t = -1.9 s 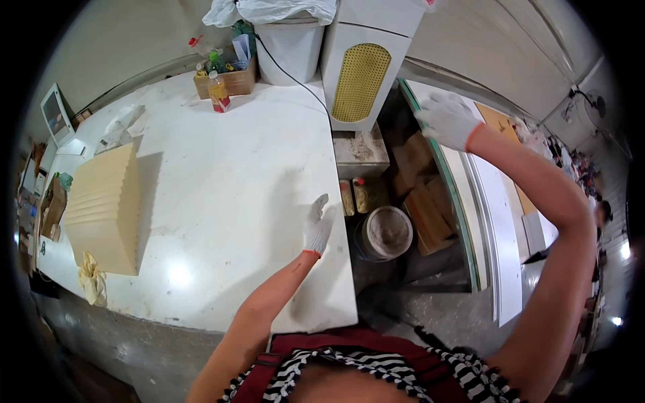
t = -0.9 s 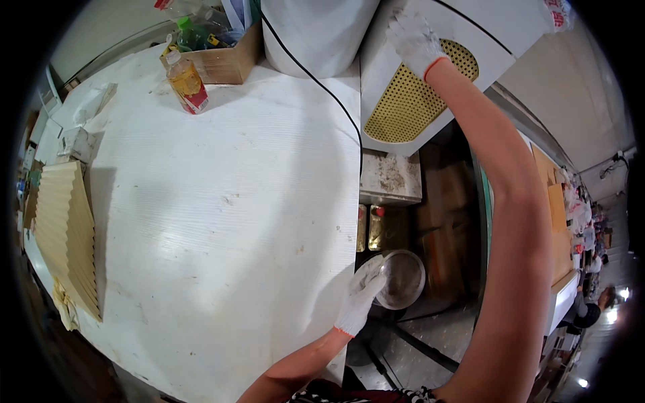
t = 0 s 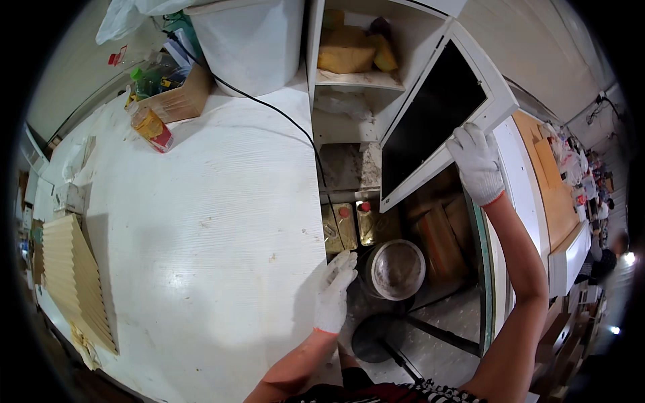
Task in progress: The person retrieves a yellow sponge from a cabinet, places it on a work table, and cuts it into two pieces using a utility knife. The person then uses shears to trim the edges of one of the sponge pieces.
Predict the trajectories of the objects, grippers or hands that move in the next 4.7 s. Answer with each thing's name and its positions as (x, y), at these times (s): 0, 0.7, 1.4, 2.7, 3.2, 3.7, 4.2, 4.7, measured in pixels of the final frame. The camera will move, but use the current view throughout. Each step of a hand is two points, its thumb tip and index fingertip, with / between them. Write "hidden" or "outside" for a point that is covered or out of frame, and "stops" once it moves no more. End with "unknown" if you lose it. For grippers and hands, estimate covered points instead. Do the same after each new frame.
white cabinet door with yellow mesh panel: (435, 116) (434, 123) (434, 123) (434, 123) (367, 96) (360, 83) stops
yellow sponge: (383, 53) (383, 53) (381, 50) (265, 292) (192, 332) (170, 391) outside outside
left hand: (348, 271)/(345, 255) (348, 274)/(345, 258) (348, 274)/(347, 261) (288, 291)/(266, 248) (185, 340)/(196, 300) (161, 383)/(166, 375) outside outside
right hand: (461, 155)/(453, 142) (390, 103)/(400, 80) (383, 56)/(388, 50) (507, 153)/(506, 136) (388, 137)/(370, 127) (356, 369)/(339, 339) outside outside

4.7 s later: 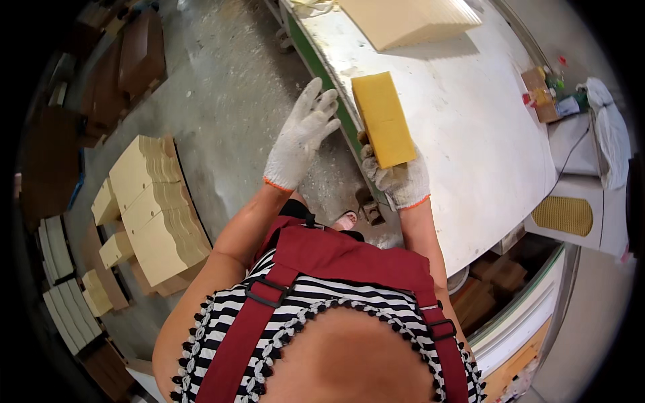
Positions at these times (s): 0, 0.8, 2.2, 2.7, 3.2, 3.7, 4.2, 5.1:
yellow sponge: (384, 119) (279, 51) outside outside outside outside outside (443, 25)
crumpled pale yellow rag: (312, 6) (312, 6) (321, 5) outside outside stops
left hand: (315, 109)/(316, 87) (234, 55)/(265, 24) outside outside outside outside outside (430, 11)/(442, 19)
right hand: (400, 131)/(371, 125) (292, 49)/(305, 42) outside outside outside outside outside (461, 74)/(472, 82)

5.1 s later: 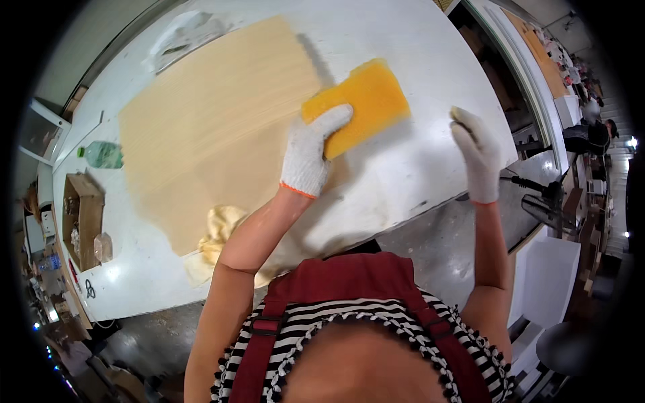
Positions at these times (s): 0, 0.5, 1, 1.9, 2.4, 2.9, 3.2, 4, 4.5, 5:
yellow sponge: (357, 106) (419, 107) (399, 134) (395, 131) (402, 133) (394, 127) stops
yellow and black utility knife: hidden hidden hidden hidden (424, 14) (493, 164) (451, 201) (418, 206) (425, 214) (422, 213)
left hand: (345, 124)/(344, 101) (422, 108)/(402, 93) (406, 144)/(381, 124) (403, 131)/(377, 117) (408, 146)/(380, 115) (436, 156)/(421, 130) (429, 186)/(436, 187) (418, 193)/(422, 184) (429, 210)/(435, 196) (428, 208)/(433, 197)
right hand: (457, 128)/(456, 112) (471, 53)/(467, 43) outside outside (443, 10)/(439, 10) (513, 169)/(508, 165) (465, 215)/(469, 203) (417, 235)/(413, 213) (425, 241)/(418, 221) (422, 228)/(416, 225)

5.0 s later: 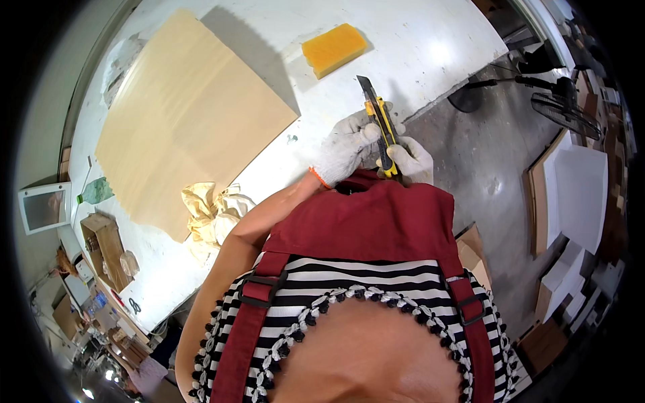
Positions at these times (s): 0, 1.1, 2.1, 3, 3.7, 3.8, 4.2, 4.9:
yellow sponge: (334, 49) (334, 49) (338, 48) (375, 73) (376, 82) stops
yellow and black utility knife: (381, 131) (382, 124) (430, 127) (409, 105) (397, 96) (395, 95) (394, 107) (393, 105)
left hand: (374, 124)/(389, 109) (376, 111)/(393, 109) (341, 74)/(319, 33) (374, 96)/(348, 58) (365, 80)/(362, 68) (364, 81)/(362, 68) (372, 96)/(361, 73) (374, 94)/(370, 74)
right hand: (390, 149)/(385, 146) (390, 141)/(379, 144) (428, 131)/(424, 115) (406, 121)/(414, 100) (394, 112)/(403, 96) (392, 112)/(400, 94) (390, 123)/(401, 106) (392, 122)/(402, 110)

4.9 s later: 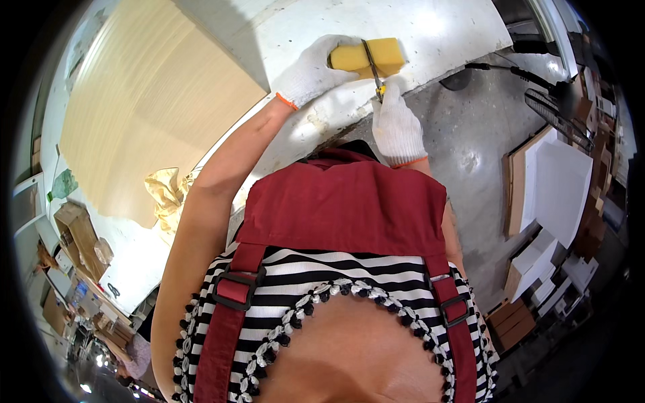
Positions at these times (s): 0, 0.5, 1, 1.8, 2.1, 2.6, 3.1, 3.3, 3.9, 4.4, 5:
yellow sponge: (367, 57) (368, 57) (368, 58) (368, 56) (364, 59) (366, 55) (366, 56) (365, 52) (366, 50) (364, 43) (362, 44)
yellow and black utility knife: (378, 85) (375, 77) (376, 79) (367, 60) (375, 80) (369, 64) (371, 66) (371, 63) (370, 64) (373, 59) (373, 73)
left hand: (357, 72)/(355, 48) (360, 64)/(357, 50) (359, 62)/(357, 49) (357, 61)/(355, 50) (354, 57)/(350, 47) (356, 55)/(351, 47) (358, 60)/(357, 50) (358, 52)/(353, 42) (357, 52)/(354, 43) (357, 50)/(343, 23) (351, 55)/(349, 45)
right hand: (374, 103)/(388, 90) (377, 99)/(386, 89) (377, 105)/(387, 96) (372, 88)/(380, 78) (377, 98)/(385, 92) (376, 81)/(381, 75) (372, 82)/(384, 78) (371, 78)/(382, 73) (370, 79)/(381, 75) (372, 73)/(386, 68) (371, 90)/(384, 86)

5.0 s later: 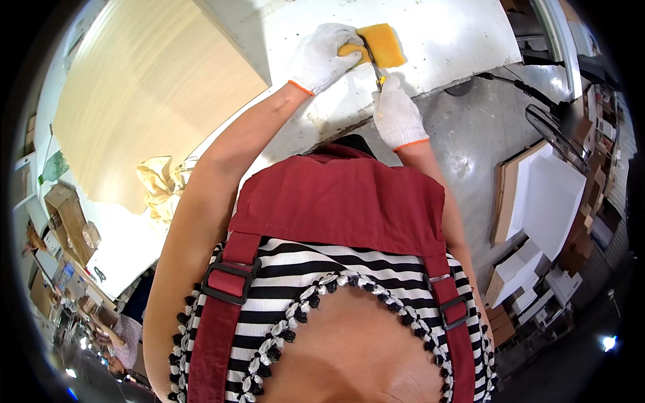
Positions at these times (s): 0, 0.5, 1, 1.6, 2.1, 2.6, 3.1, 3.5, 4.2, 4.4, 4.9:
yellow and black utility knife: (379, 77) (369, 59) (363, 50) (371, 67) (374, 74) (376, 73) (371, 58) (367, 54) (378, 74) (376, 71) (381, 81)
right hand: (374, 93)/(389, 90) (371, 75)/(380, 71) (364, 66)/(375, 62) (370, 79)/(382, 75) (373, 87)/(383, 83) (377, 87)/(386, 86) (372, 74)/(378, 71) (373, 74)/(380, 71) (379, 89)/(387, 83) (378, 90)/(386, 83) (381, 99)/(391, 93)

